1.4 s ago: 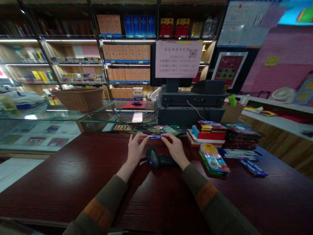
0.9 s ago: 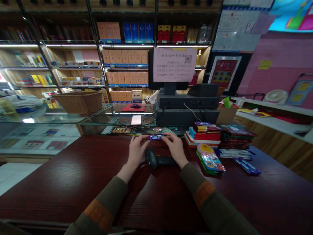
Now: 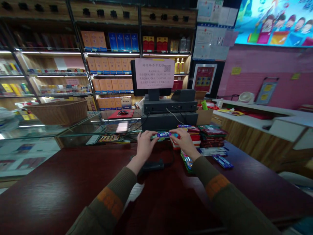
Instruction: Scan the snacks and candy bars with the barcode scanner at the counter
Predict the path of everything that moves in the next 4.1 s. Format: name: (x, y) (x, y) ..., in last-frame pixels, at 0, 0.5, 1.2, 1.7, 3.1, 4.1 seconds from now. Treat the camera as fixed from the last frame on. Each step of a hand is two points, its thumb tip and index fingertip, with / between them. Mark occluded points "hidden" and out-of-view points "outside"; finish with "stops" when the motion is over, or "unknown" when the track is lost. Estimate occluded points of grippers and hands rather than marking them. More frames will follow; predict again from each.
blue candy bar: (163, 134) (183, 127) stops
left hand: (158, 138)/(158, 134) (177, 130)/(177, 127) (180, 129)/(179, 127) (180, 129)/(179, 126) (133, 142)/(135, 141) (127, 158)/(128, 158)
right hand: (171, 135)/(169, 133) (190, 128)/(188, 126) (192, 128)/(191, 127) (194, 127)/(192, 127) (161, 147)/(160, 148) (145, 140)/(145, 140)

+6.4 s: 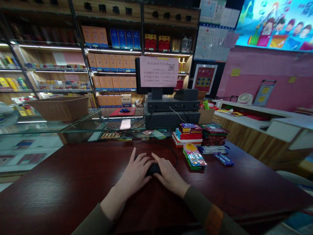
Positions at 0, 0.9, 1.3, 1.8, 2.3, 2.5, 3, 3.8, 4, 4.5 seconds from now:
black barcode scanner: (150, 169) (108, 160) (75, 167) (93, 161) (93, 157) (91, 140) (101, 120) (106, 122) (108, 122) hidden
left hand: (151, 175)/(156, 163) (104, 165)/(111, 157) (67, 176)/(83, 166) (88, 168)/(102, 157) (88, 163)/(100, 151) (89, 146)/(99, 136) (102, 123)/(107, 120) (107, 121)/(111, 123) (105, 122)/(111, 122) (147, 128)/(145, 127)
right hand: (157, 173)/(151, 155) (165, 164)/(160, 152) (156, 168)/(151, 156) (146, 166)/(143, 161) (145, 144)/(137, 143) (143, 129)/(135, 126) (136, 124)/(134, 116) (152, 139)/(148, 130) (160, 143)/(156, 134) (237, 135)/(234, 136)

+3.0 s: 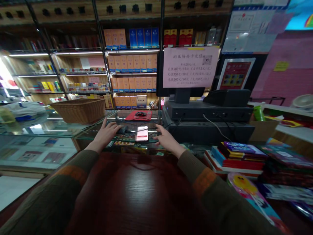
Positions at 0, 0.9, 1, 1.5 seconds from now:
black barcode scanner: (115, 127) (120, 130) (123, 130) hidden
left hand: (115, 132)/(122, 128) (121, 129)/(126, 130) (119, 130)/(126, 130) (174, 148)/(169, 143)
right hand: (156, 137)/(154, 125) (182, 167)/(175, 150) (199, 179)/(190, 160) outside

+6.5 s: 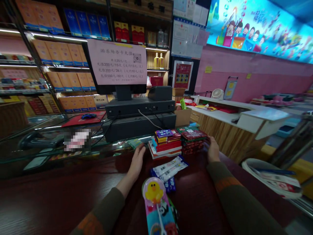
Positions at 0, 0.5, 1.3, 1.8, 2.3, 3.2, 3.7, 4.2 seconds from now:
black barcode scanner: (42, 140) (42, 140) (42, 140) (42, 140) (46, 142) (2, 134) outside outside
colorful duck lollipop packs: (159, 208) (162, 202) (182, 177) (178, 181) (180, 186) stops
right hand: (211, 137)/(206, 137) (187, 166)/(184, 164) (183, 171)/(180, 169) (167, 175)/(160, 170) (132, 191)/(121, 195) (133, 191)/(123, 197) (132, 197)/(125, 200) (108, 164)/(99, 172)

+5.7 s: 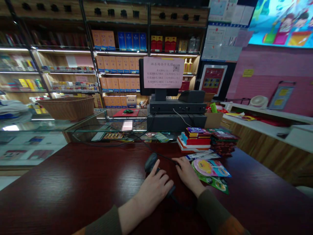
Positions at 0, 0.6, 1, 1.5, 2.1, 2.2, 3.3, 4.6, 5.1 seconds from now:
black barcode scanner: (158, 174) (158, 168) (160, 169) (161, 171) (166, 178) stops
left hand: (169, 186)/(170, 184) (166, 181)/(173, 176) (169, 181)/(177, 175) (171, 189)/(182, 176) (188, 142)/(186, 132) (189, 140)/(188, 129) (188, 144)/(187, 133) (180, 143)/(181, 134) (193, 140)/(190, 127)
right hand: (179, 165)/(172, 159) (178, 161)/(172, 159) (180, 160)/(173, 160) (184, 159)/(176, 157) (208, 137)/(204, 133) (209, 135)/(205, 131) (206, 133)/(204, 128) (209, 138)/(206, 128) (205, 138)/(203, 131)

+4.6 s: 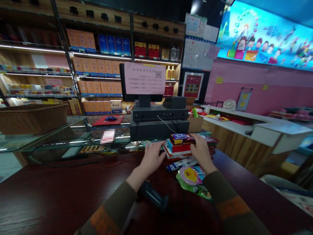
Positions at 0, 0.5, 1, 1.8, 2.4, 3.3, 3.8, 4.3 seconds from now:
purple candy bar: (181, 138) (180, 138) (168, 141) (140, 159) (138, 163) (138, 164) (139, 164) (139, 167)
left hand: (164, 153)/(166, 142) (178, 148)/(174, 134) (163, 146)/(161, 137) (133, 162)/(132, 157) (129, 167)/(131, 161) (130, 168)/(130, 159) (131, 169)/(133, 161) (131, 172)/(134, 168)
right hand: (193, 144)/(189, 134) (189, 144)/(186, 137) (178, 144)/(175, 139) (146, 161)/(148, 159) (145, 163)/(144, 161) (145, 161)/(143, 162) (145, 162)/(144, 164) (144, 161)/(143, 160)

